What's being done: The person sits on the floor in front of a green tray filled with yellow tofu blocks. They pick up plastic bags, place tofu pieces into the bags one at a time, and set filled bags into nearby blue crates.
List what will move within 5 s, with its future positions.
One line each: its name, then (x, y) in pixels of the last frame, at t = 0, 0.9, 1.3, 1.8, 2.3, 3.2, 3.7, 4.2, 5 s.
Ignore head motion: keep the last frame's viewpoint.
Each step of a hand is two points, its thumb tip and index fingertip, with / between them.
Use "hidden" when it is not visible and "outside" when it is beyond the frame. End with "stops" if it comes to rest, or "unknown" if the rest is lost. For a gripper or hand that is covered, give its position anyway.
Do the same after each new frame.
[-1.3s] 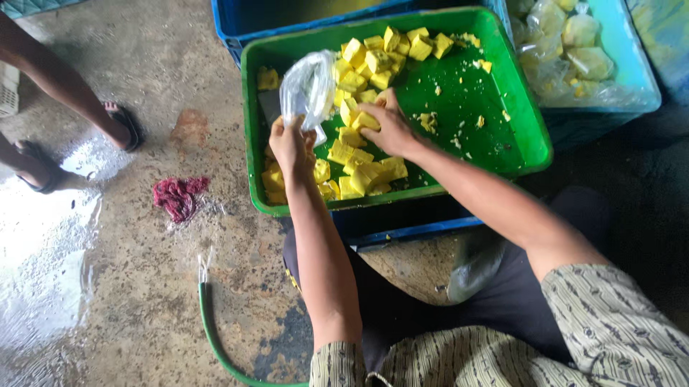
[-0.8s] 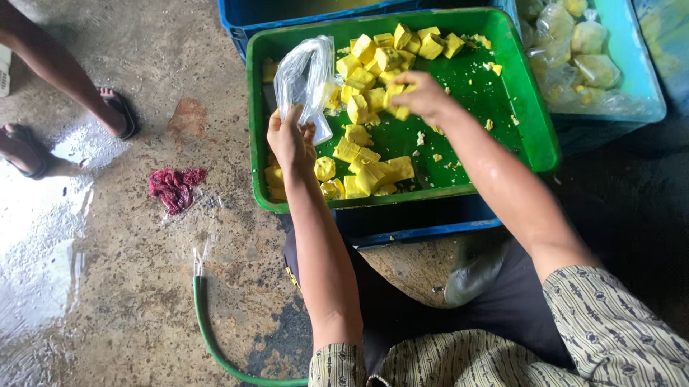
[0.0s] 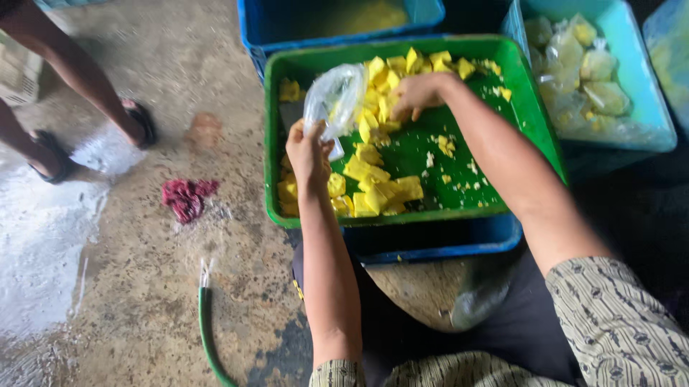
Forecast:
clear plastic bag: (335, 100) (337, 98) (404, 141) (419, 166) (421, 154) (413, 154) (412, 148) (422, 154) (367, 118)
handful of yellow tofu blocks: (389, 110) (388, 127) (445, 129) (431, 152) (421, 162) hidden hidden hidden hidden
pair of yellow tofu blocks: (405, 189) (405, 189) (405, 189) (405, 189) (405, 189) (448, 180) (435, 150) hidden hidden
left hand: (322, 115)/(316, 112) (324, 110)/(317, 108) (383, 148)/(376, 135) (404, 156)/(396, 165) (417, 156)/(408, 145) (426, 163)/(402, 157) (419, 142)/(412, 133) (426, 140)/(425, 126) (357, 120)/(373, 114)
right hand: (382, 123)/(379, 117) (391, 156)/(367, 104) (431, 149)/(430, 117) (428, 148)/(417, 148) (424, 162)/(410, 152) (435, 186)/(427, 175) (425, 158)/(425, 134) (424, 142)/(430, 127) (437, 98)/(427, 64)

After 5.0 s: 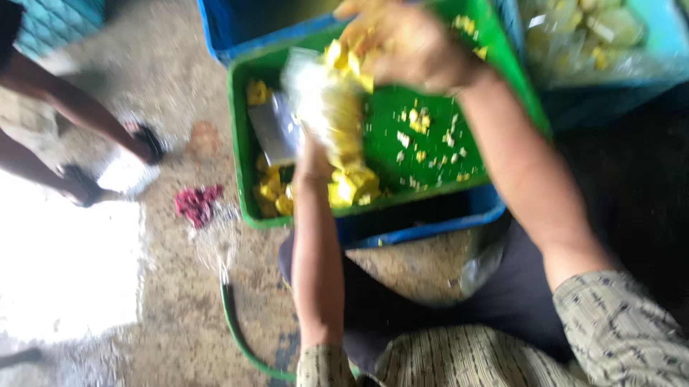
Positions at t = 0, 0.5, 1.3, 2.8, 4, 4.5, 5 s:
clear plastic bag: (323, 102) (209, 151) (207, 147) (214, 145) (258, 118) (436, 153) (427, 182)
stack of yellow tofu blocks: hidden hidden hidden (367, 107) (376, 123) (423, 141) (487, 167)
left hand: (310, 107)/(331, 96) (200, 147)/(211, 124) (207, 137)/(208, 121) (205, 134)/(215, 116) (270, 111)/(282, 104) (439, 160)/(433, 162) (415, 179)/(415, 173)
right hand: (368, 75)/(351, 38) (340, 176)/(350, 158) (342, 152)/(315, 126) (355, 128)/(358, 108) (377, 137)/(365, 117) (449, 144)/(453, 124) (499, 166)/(476, 149)

